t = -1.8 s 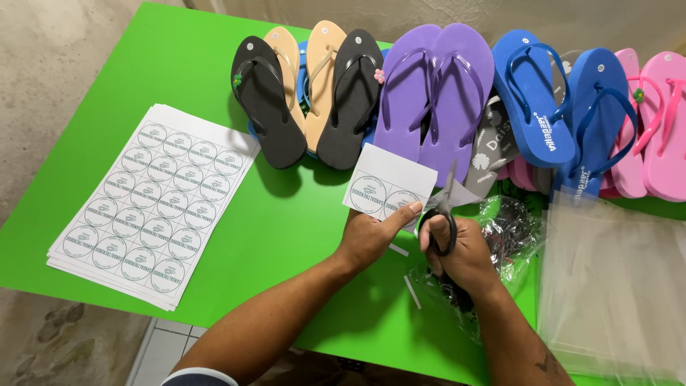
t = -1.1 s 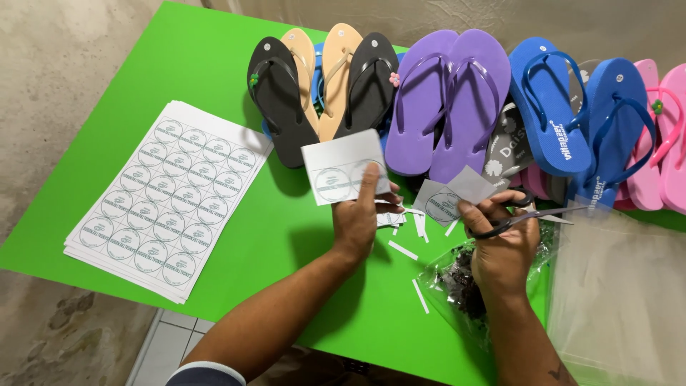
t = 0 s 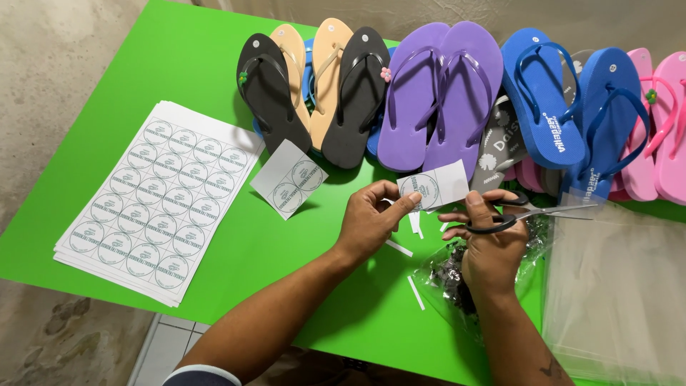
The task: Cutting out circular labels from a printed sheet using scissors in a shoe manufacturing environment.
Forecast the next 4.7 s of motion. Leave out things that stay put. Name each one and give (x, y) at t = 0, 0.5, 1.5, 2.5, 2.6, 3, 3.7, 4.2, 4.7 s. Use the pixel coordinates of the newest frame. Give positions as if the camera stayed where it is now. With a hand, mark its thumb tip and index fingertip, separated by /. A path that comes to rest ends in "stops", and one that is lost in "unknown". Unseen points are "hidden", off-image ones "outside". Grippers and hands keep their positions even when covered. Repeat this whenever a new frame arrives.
black-handled scissors: (517, 213) (503, 215) (418, 233) (422, 228) stops
paper piece with one round label: (431, 187) (430, 189) (413, 171) (417, 178) stops
left hand: (415, 196)/(408, 201) (415, 190)/(407, 192) (403, 178)/(396, 189) stops
right hand: (473, 192)/(486, 195) (454, 196)/(479, 196) (412, 236)/(401, 264) (415, 228)/(406, 261) (414, 228)/(406, 261) (416, 226)/(406, 263) (412, 225)/(406, 265) stops

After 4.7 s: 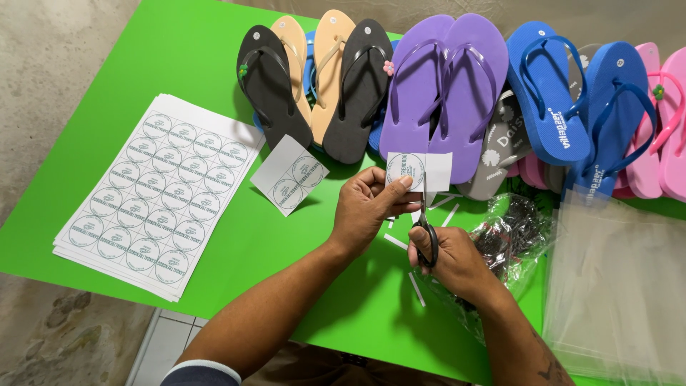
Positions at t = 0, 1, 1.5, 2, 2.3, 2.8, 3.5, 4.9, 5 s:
paper piece with one round label: (416, 173) (405, 176) (409, 180) (409, 181) (408, 181) (407, 179) (406, 184) stops

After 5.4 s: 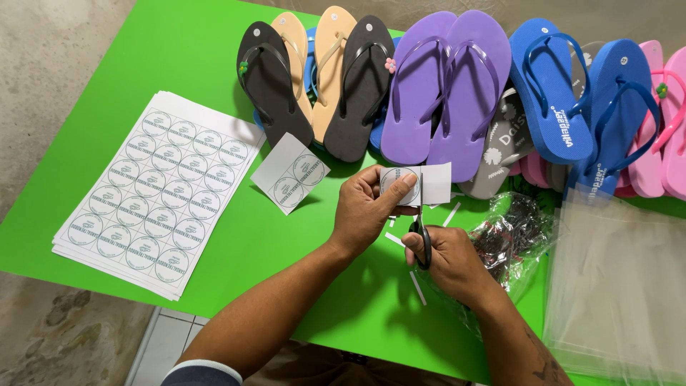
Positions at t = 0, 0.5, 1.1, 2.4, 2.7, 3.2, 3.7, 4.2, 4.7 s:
black-handled scissors: (420, 224) (420, 224) (422, 224) (420, 223) (424, 224) (424, 223) (423, 222) (423, 220) (490, 201)
paper piece with one round label: (408, 186) (407, 188) (408, 191) (406, 192) (409, 197) (408, 197) (407, 196) (407, 195) (383, 167)
left hand: (413, 177)/(404, 186) (412, 176)/(404, 182) (408, 181)/(402, 186) (410, 179)/(404, 183) (417, 185)/(411, 187) (414, 184)/(408, 187) (414, 184)/(409, 185) (415, 183)/(409, 184) (390, 157)/(387, 161)
right hand: (406, 232)/(409, 263) (404, 232)/(409, 264) (409, 232)/(411, 264) (405, 232)/(409, 262) (411, 230)/(413, 261) (411, 229)/(413, 261) (409, 227)/(411, 261) (406, 225)/(410, 260) (497, 192)/(441, 215)

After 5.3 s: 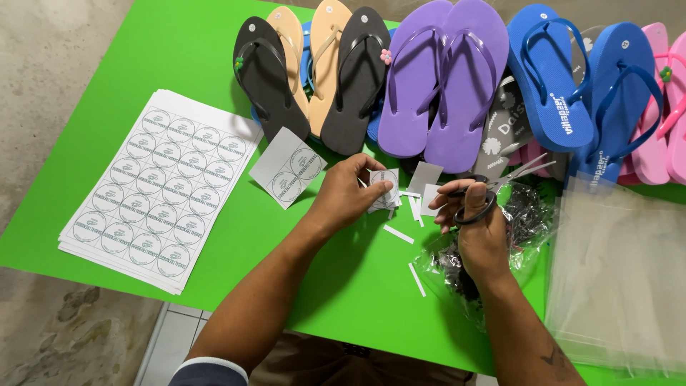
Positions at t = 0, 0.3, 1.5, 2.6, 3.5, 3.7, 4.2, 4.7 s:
black-handled scissors: (488, 191) (485, 191) (481, 192) (516, 194) (522, 195) (516, 195) (415, 220) (420, 215)
paper piece with two round labels: (287, 167) (287, 167) (279, 165) (435, 164) (436, 165) (423, 155) (396, 131) (415, 147)
left hand: (385, 184)/(381, 172) (383, 194)/(375, 179) (303, 165)/(292, 114) (415, 181)/(410, 176) (423, 184)/(416, 184) (415, 174)/(406, 176) (397, 148)/(392, 145) (408, 166)/(404, 164)
right hand: (487, 183)/(442, 194) (481, 184)/(439, 195) (475, 185)/(436, 194) (463, 181)/(493, 175) (464, 180)/(495, 173) (471, 176)/(476, 174) (407, 225)/(405, 252) (412, 218)/(409, 251)

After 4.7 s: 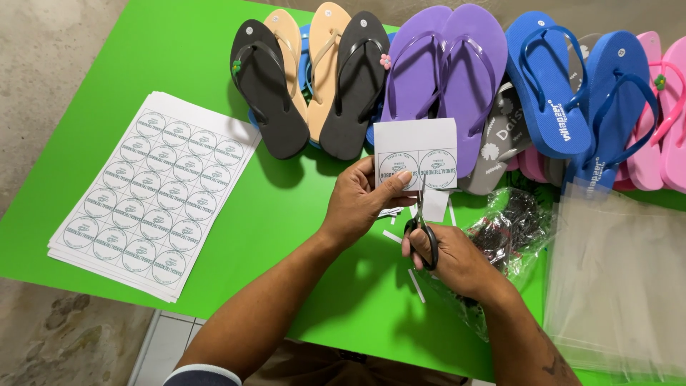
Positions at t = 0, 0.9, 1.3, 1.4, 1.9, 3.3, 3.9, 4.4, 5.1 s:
paper piece with two round labels: (416, 154) (418, 156) (416, 156) (416, 156) (415, 155) (412, 162) (412, 162) (411, 161) (419, 169)

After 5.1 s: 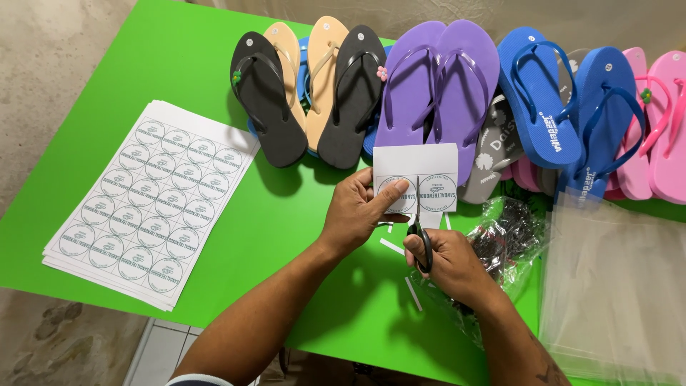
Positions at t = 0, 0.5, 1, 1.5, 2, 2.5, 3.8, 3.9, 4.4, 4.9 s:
paper piece with two round labels: (416, 179) (413, 178) (409, 182) (419, 190) (418, 190) (416, 189) (417, 198) (416, 199) (416, 198) (410, 199)

